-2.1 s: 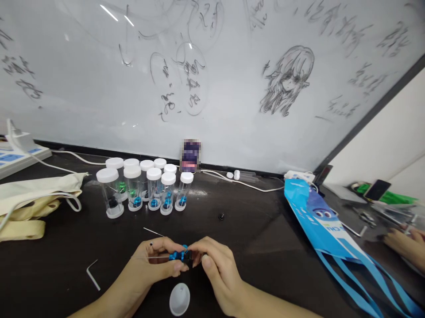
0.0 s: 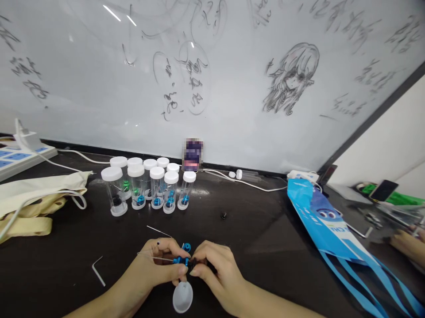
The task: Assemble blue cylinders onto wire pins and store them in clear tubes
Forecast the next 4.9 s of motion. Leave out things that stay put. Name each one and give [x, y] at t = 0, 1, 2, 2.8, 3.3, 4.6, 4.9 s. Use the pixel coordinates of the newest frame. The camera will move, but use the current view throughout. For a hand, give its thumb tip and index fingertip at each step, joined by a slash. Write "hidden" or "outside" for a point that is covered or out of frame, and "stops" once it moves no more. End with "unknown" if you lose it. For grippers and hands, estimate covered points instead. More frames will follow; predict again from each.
black screw cap: [192, 262] [194, 260] [193, 258] stops
left hand: [191, 267]/[187, 258] [188, 261]/[189, 255] [188, 257]/[188, 256] [187, 257]/[187, 253] [186, 255]/[186, 253] stops
right hand: [192, 264]/[193, 274] [197, 257]/[198, 270] [191, 264]/[193, 263] [194, 257]/[195, 263] [195, 261]/[192, 256] [192, 262]/[191, 261] [191, 261]/[189, 257]

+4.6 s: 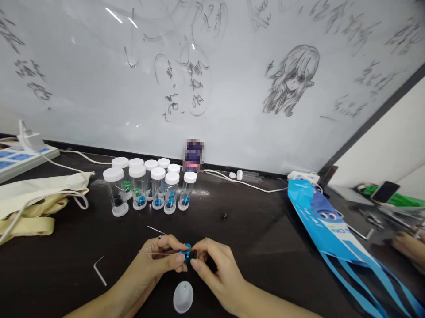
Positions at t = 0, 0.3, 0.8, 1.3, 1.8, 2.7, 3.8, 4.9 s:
right hand: [193, 262]/[191, 261] [192, 262]/[190, 257] [193, 259]/[193, 261] [192, 264]/[191, 262] [192, 264]/[191, 263] [191, 265]/[193, 269] stops

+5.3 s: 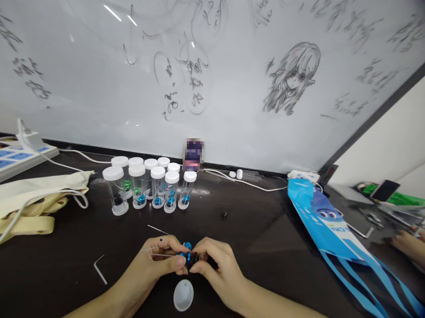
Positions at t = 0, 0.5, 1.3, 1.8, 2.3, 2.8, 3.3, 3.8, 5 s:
right hand: [190, 264]/[193, 268] [191, 261]/[194, 262] [190, 265]/[195, 271] [194, 256]/[196, 264] [192, 263]/[193, 262] [191, 261]/[194, 267] [193, 257]/[197, 270] [192, 257]/[196, 272] [191, 262]/[196, 273]

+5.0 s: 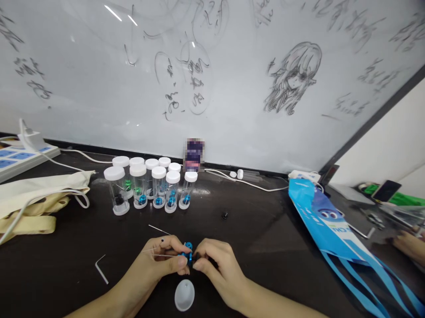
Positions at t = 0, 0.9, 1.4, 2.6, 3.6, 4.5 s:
right hand: [192, 262]/[197, 273] [195, 261]/[199, 272] [194, 258]/[196, 263] stops

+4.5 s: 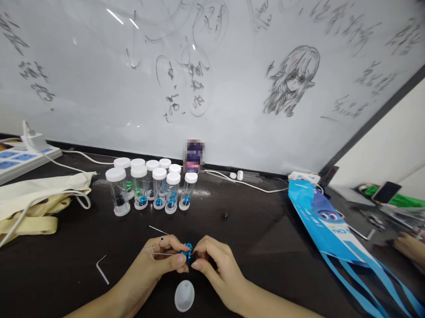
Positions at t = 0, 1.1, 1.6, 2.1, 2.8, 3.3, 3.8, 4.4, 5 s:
right hand: [193, 258]/[197, 267] [194, 258]/[197, 267] [193, 258]/[199, 272] [194, 260]/[198, 275] [191, 263]/[195, 266] [197, 260]/[202, 275] [192, 263]/[196, 271] [192, 261]/[194, 261] [192, 261]/[196, 270]

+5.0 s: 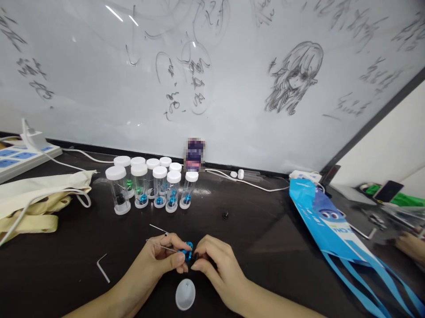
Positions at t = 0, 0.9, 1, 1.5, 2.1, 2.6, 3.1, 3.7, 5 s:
left hand: [190, 255]/[190, 254] [190, 251]/[189, 250] [187, 247]/[188, 246] [189, 254]/[189, 251] [192, 267]/[190, 255] [191, 261]/[190, 252] [191, 262]/[190, 254] [192, 264]/[189, 257] [191, 259]/[190, 254]
right hand: [193, 260]/[197, 269] [193, 257]/[196, 262] [194, 255]/[194, 255] [193, 258]/[195, 260] [203, 258]/[202, 271] [197, 258]/[197, 262] [194, 265]/[195, 267] [194, 264]/[199, 275] [199, 254]/[200, 270]

